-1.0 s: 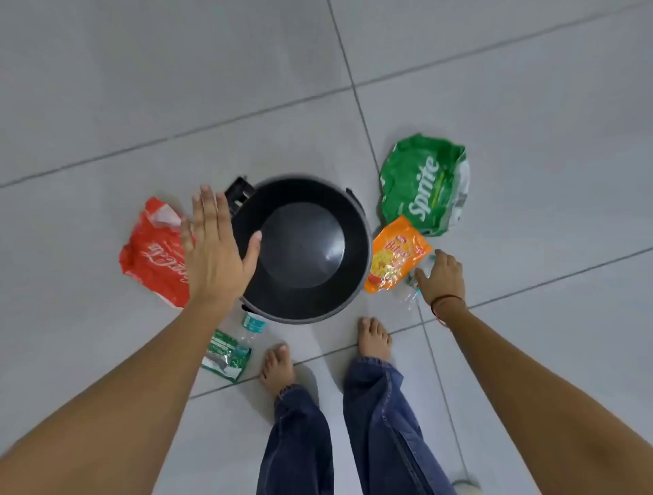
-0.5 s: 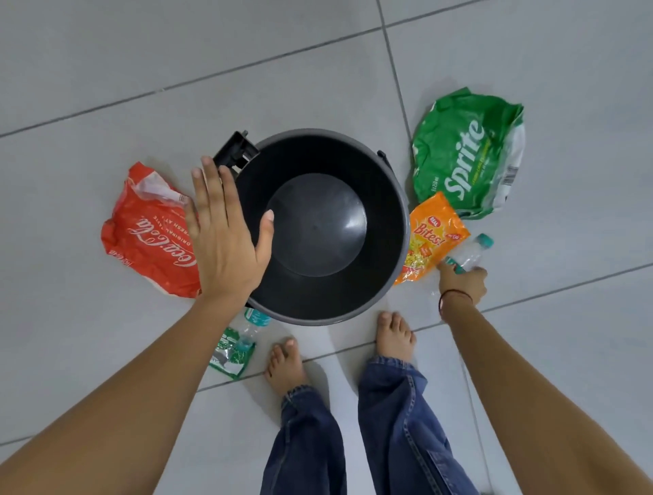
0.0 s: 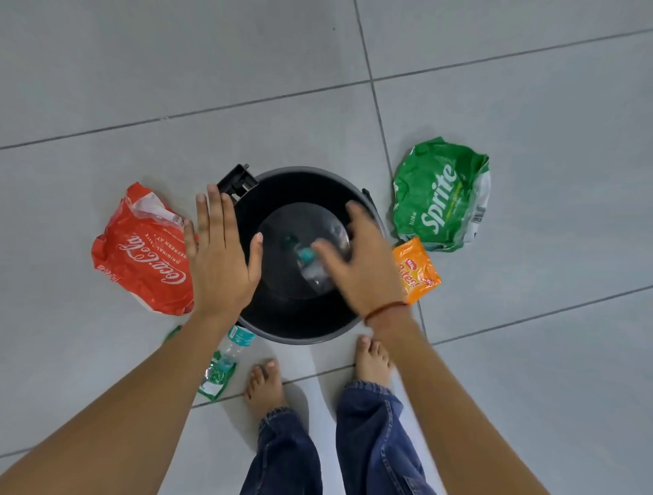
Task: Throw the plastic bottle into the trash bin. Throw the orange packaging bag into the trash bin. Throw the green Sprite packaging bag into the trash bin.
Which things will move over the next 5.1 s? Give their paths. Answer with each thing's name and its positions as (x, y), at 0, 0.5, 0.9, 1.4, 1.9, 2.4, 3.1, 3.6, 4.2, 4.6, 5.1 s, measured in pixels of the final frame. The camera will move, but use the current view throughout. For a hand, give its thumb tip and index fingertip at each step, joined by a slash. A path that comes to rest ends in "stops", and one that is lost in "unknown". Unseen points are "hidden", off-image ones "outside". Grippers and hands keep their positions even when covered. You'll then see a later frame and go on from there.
clear plastic bottle with teal label: (314, 269) (301, 256) (301, 256) hidden hidden hidden hidden hidden hidden hidden hidden
orange snack bag: (413, 270) (406, 273) (400, 236) (294, 258) (305, 257) (305, 257) hidden hidden hidden hidden hidden
green Sprite packaging bag: (441, 195) (441, 195) (441, 195) (441, 195) (430, 215) (389, 193) (306, 238) (293, 266) stops
clear plastic bottle with teal label: (236, 343) (236, 343) (236, 343) (236, 343) (236, 343) (236, 343) (236, 343) (249, 331) (215, 267) (305, 241) (305, 241)
small green packaging bag: (212, 374) (212, 374) (212, 374) (212, 374) (212, 374) (212, 374) (212, 374) (212, 374) (212, 374) (212, 374) (208, 358)
left hand: (258, 231)/(223, 194) (256, 231)/(218, 195) (257, 229)/(222, 194) (249, 228)/(219, 193) (254, 229)/(218, 194) (252, 248)/(226, 209) (240, 257)/(212, 220) (258, 342)/(227, 313) (227, 278)/(170, 263) (206, 336)/(168, 351) (204, 365)/(172, 355)
right hand: (322, 237)/(348, 200) (391, 276)/(422, 298) (401, 260)/(401, 252) (279, 246)/(283, 212) (392, 255)/(396, 235) (377, 262)/(375, 261) (270, 294)/(275, 247) (329, 235)/(367, 186) (331, 231)/(366, 185) (338, 227)/(366, 186) (336, 227)/(367, 184)

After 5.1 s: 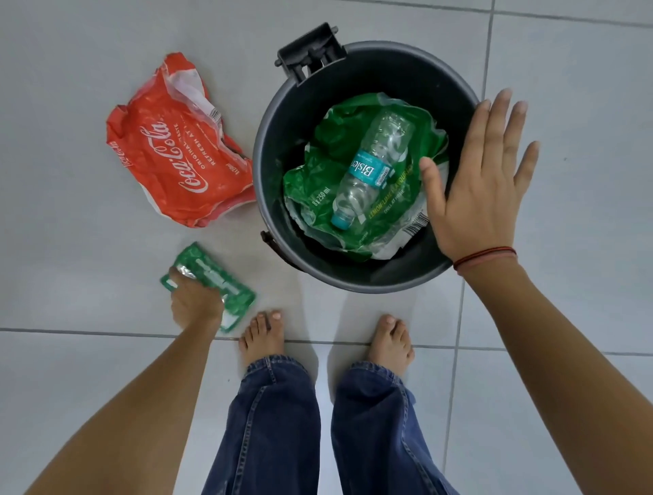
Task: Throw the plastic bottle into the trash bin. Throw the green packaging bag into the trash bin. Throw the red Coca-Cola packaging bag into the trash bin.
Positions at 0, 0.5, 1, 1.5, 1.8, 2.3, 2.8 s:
small green packaging bag: (210, 286) (227, 295) (316, 121) (363, 169) stops
red Coca-Cola packaging bag: (180, 144) (180, 144) (180, 144) (180, 144) (180, 138) (188, 212) (316, 105)
left hand: (203, 293)/(170, 272) (238, 290)/(194, 266) (305, 289)/(295, 264) (292, 101)/(286, 61) (247, 216)/(195, 164) (222, 244)/(215, 253) (372, 184)/(363, 190)
right hand: (430, 150)/(494, 99) (431, 151)/(492, 103) (450, 161)/(489, 106) (447, 157)/(488, 105) (447, 157)/(490, 105) (446, 155)/(490, 105) (452, 152)/(487, 106)

